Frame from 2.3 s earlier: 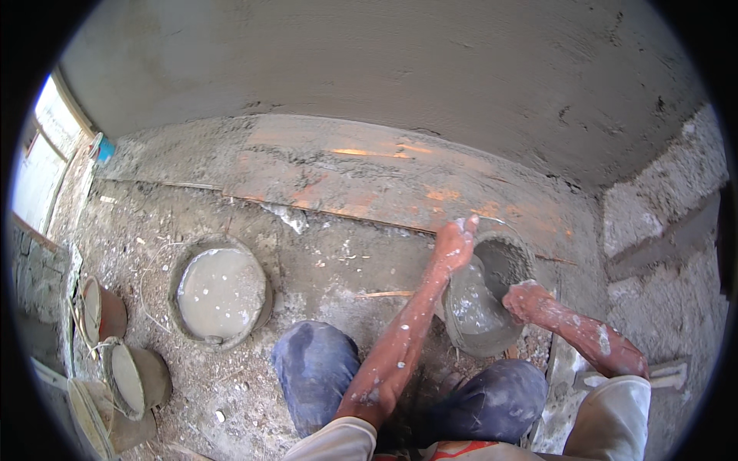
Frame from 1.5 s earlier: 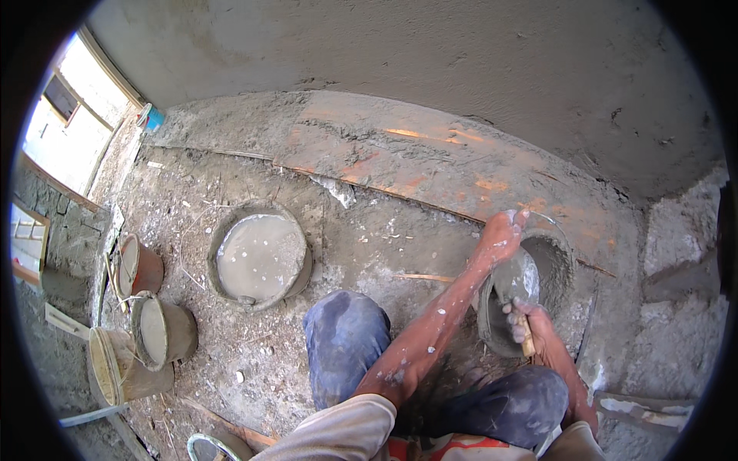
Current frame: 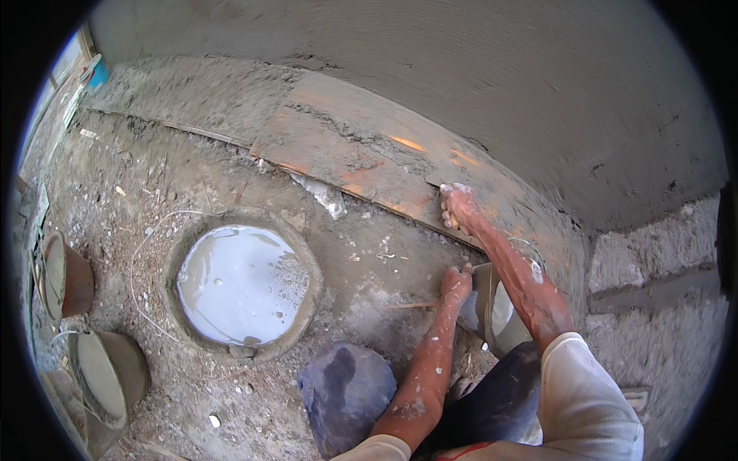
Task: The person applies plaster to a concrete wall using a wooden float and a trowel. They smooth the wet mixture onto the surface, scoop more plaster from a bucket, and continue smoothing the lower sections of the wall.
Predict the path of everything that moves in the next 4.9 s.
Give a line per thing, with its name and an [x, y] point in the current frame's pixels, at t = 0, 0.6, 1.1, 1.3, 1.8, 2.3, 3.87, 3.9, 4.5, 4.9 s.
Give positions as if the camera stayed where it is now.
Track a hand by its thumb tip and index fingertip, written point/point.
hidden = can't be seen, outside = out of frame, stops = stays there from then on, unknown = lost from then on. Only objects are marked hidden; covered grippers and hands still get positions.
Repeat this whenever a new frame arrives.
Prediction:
pointed steel trowel with wooden handle: [439, 190] [327, 118] [518, 201] [548, 260] [562, 297] [429, 195] [538, 316] [537, 318] [508, 314] [515, 320]
small mortar bucket with wire handle: [505, 302] [505, 302] [505, 302] [505, 302] [505, 302] [505, 302] [505, 302] [505, 302] [503, 300] [517, 320]
long thin wooden strip: hidden hidden [450, 183] [489, 247] [455, 255] [237, 241] [190, 385] stops
left hand: [468, 262]/[460, 273] [457, 254]/[451, 261] [466, 195]/[426, 171] [495, 232]/[487, 221] [434, 258]/[423, 253] [182, 309]/[182, 295] [279, 398]/[261, 381] [291, 396]/[273, 378] [507, 229]/[482, 234] [528, 258]/[518, 273]
right hand: [443, 188]/[446, 196] [340, 127]/[331, 132] [546, 234]/[525, 229] [566, 289]/[548, 281] [558, 338]/[565, 327] [425, 210]/[423, 213] [545, 352]/[550, 335] [545, 355]/[549, 340] [520, 305]/[518, 306] [521, 333]/[520, 330]

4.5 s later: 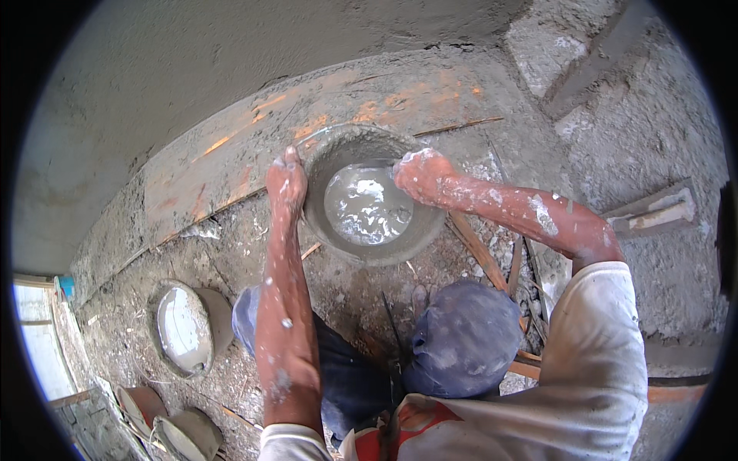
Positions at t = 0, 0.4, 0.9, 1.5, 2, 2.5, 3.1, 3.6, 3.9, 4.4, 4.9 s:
pointed steel trowel with wooden handle: [402, 202] [438, 196] [395, 231] [402, 213] [425, 184] [349, 149] [195, 310] [206, 326] [209, 341] [196, 341] [299, 258]
small mortar bucket with wire handle: [374, 196] [416, 202] [397, 199] [398, 198] [400, 197] [375, 194] stops
left hand: [294, 145]/[293, 164] [349, 143]/[354, 164] [331, 140]/[342, 157] [331, 137]/[341, 154] [337, 131]/[342, 146] [323, 218]/[294, 221] [293, 364]/[278, 346] [290, 375]/[275, 362] [317, 377]/[302, 360] [360, 374]/[341, 354] [399, 363]/[373, 351]
right hand: [410, 184]/[412, 186] [456, 206]/[455, 202] [406, 236]/[406, 240] [432, 235]/[427, 227] [456, 208]/[452, 197] [391, 161]/[394, 148] [197, 299]/[200, 293] [213, 340]/[222, 330] [212, 343]/[220, 333] [202, 342]/[211, 330] [315, 272]/[330, 260]

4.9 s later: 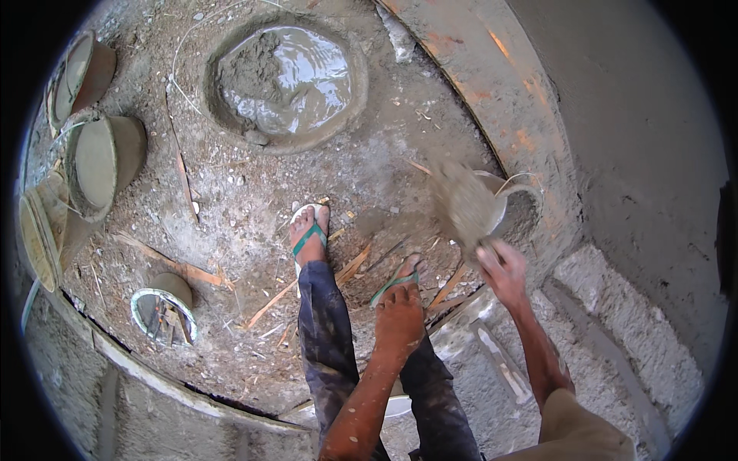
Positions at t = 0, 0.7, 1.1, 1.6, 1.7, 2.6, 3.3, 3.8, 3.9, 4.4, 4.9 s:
pointed steel trowel with wooden handle: [470, 219] [539, 238] [346, 47] [328, 78] [325, 80] [288, 102] [428, 178] [518, 250] [521, 271] [429, 104] [300, 60]
left hand: [422, 312]/[409, 287] [424, 305]/[409, 282] [423, 297]/[406, 270] [415, 285]/[392, 255] [415, 285]/[393, 254] [420, 291]/[403, 263] [418, 300]/[406, 273] [419, 305]/[410, 275] [420, 303]/[413, 273] [419, 297]/[407, 266] [408, 280]/[385, 250]
right hand: [480, 253]/[481, 248] [546, 274]/[550, 270] [385, 68]/[384, 54] [339, 93]/[351, 86] [334, 95]/[348, 88] [307, 109]/[316, 96] [452, 211]/[466, 209] [527, 272]/[527, 283] [529, 292]/[529, 302] [476, 149]/[475, 129] [318, 66]/[319, 58]

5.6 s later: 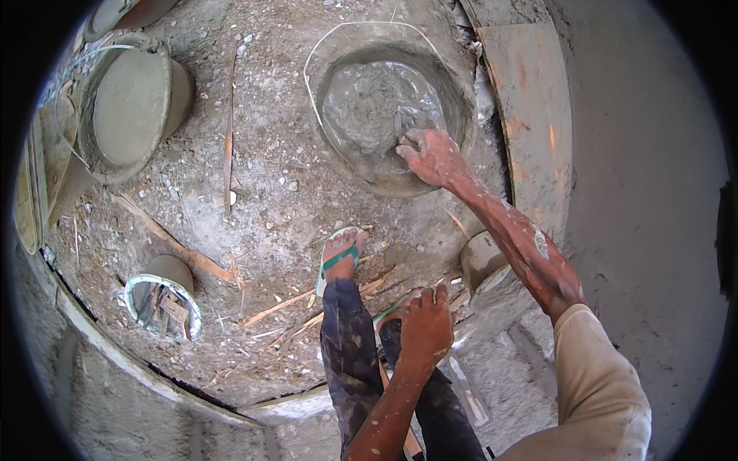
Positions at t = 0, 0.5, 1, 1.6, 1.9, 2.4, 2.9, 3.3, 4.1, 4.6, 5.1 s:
pointed steel trowel with wooden handle: [404, 129] [381, 130] [418, 154] [506, 307] [506, 314] [500, 281] [483, 290] [503, 283] [477, 288] [514, 280] [476, 287]
left hand: [456, 315]/[441, 286] [456, 320]/[444, 294] [449, 325]/[440, 300] [441, 337]/[439, 312] [442, 341]/[440, 319] [441, 344]/[443, 321] stops
right hand: [405, 149]/[410, 145] [405, 156]/[409, 144] [439, 197]/[443, 180] [506, 333]/[501, 339] [507, 335]/[505, 339] [498, 294]/[498, 296] [481, 299]/[482, 293] [502, 299]/[496, 297] [474, 303]/[472, 299] [511, 304]/[514, 299] [478, 305]/[478, 301]

